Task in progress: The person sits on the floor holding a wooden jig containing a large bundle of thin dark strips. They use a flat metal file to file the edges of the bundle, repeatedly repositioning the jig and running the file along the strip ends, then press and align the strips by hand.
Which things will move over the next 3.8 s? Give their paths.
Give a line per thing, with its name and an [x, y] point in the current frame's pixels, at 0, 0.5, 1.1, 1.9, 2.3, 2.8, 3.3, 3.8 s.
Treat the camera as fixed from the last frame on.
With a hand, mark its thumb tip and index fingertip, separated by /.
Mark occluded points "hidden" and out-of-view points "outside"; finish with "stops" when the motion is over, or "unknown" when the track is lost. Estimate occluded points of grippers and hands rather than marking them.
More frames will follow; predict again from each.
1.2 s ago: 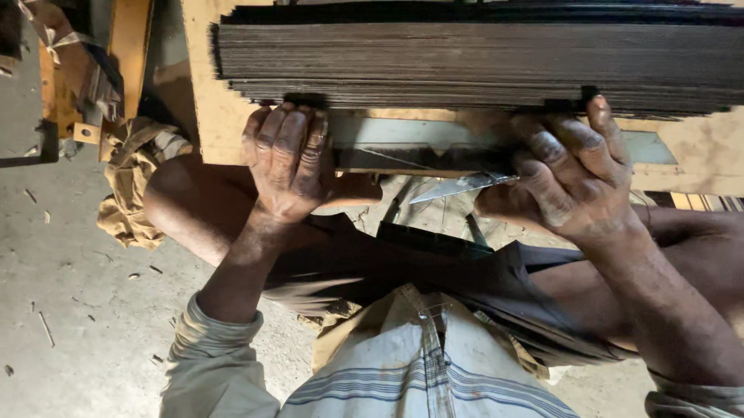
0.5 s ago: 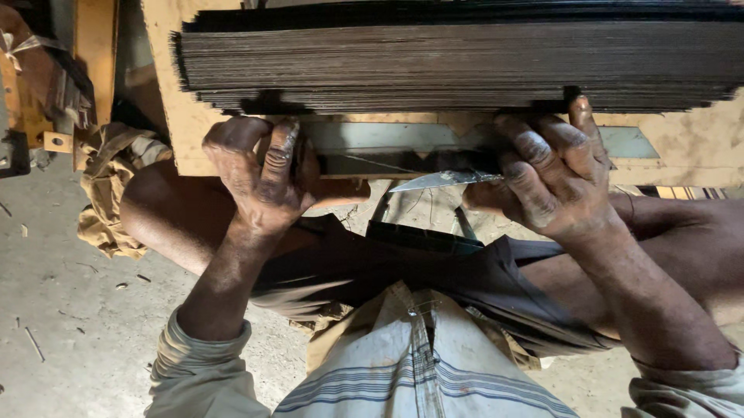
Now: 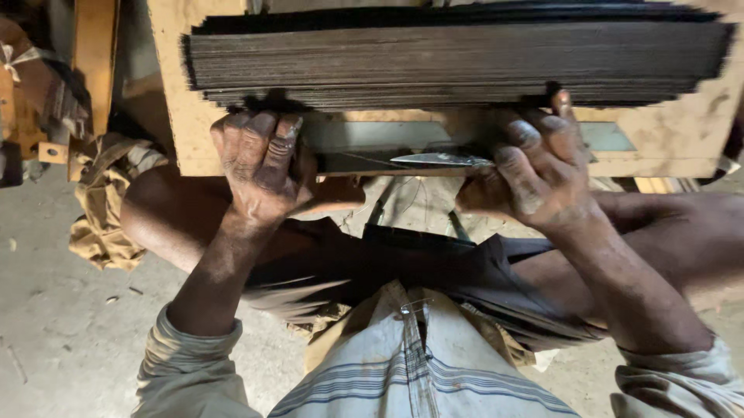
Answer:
flat dark metal file: [451, 160] [558, 142] [697, 118] stops
small bunch of thin metal strips: [418, 143] [418, 143] [446, 159] [453, 181] [440, 184] [431, 136] [447, 130] [448, 125]
left hand: [299, 143]/[294, 113] [371, 180]/[359, 129] [385, 182]/[382, 164] [402, 192]/[407, 162] [392, 192]/[401, 168] [392, 170]/[398, 142] [414, 166]/[436, 153] [512, 156]/[536, 151]
right hand: [458, 186]/[503, 153] [709, 88]/[715, 85] [495, 206]/[509, 171] [506, 201]/[533, 188] [520, 185]/[550, 170] [528, 189]/[546, 164] [557, 186]/[574, 169] [598, 157]/[635, 137]

